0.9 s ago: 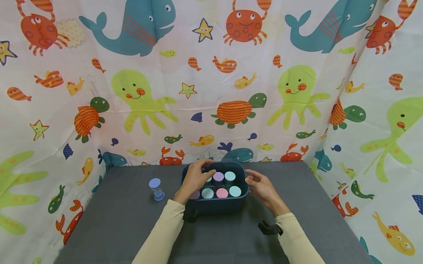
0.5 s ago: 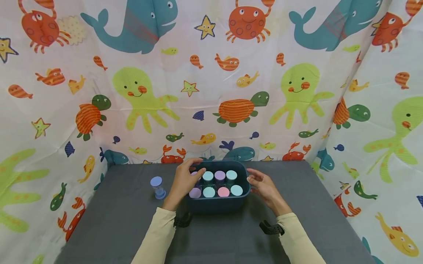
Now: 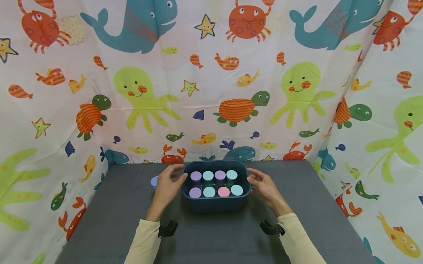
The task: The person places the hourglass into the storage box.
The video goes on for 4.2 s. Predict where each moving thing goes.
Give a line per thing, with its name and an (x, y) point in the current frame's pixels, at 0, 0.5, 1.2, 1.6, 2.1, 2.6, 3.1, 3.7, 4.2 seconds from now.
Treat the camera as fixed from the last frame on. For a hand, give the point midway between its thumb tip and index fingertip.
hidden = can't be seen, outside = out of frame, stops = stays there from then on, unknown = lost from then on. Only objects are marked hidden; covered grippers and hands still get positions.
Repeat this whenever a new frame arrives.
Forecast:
blue hourglass: (157, 186) (157, 186) (157, 186) (157, 186) (159, 187) (158, 187) (158, 186) (162, 177) (172, 170)
left hand: (188, 169) (170, 173) (156, 177) (158, 179) (160, 180) (160, 181) (160, 178) (164, 168) (175, 162)

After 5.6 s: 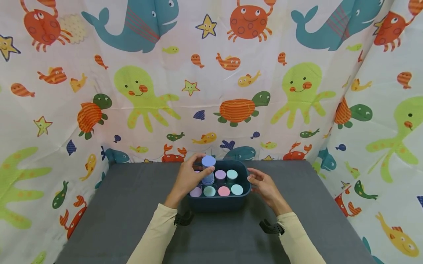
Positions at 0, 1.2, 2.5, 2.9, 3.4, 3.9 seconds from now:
blue hourglass: (208, 170) (217, 175) (217, 181) (215, 184) stops
left hand: (212, 162) (221, 167) (220, 176) (218, 179) stops

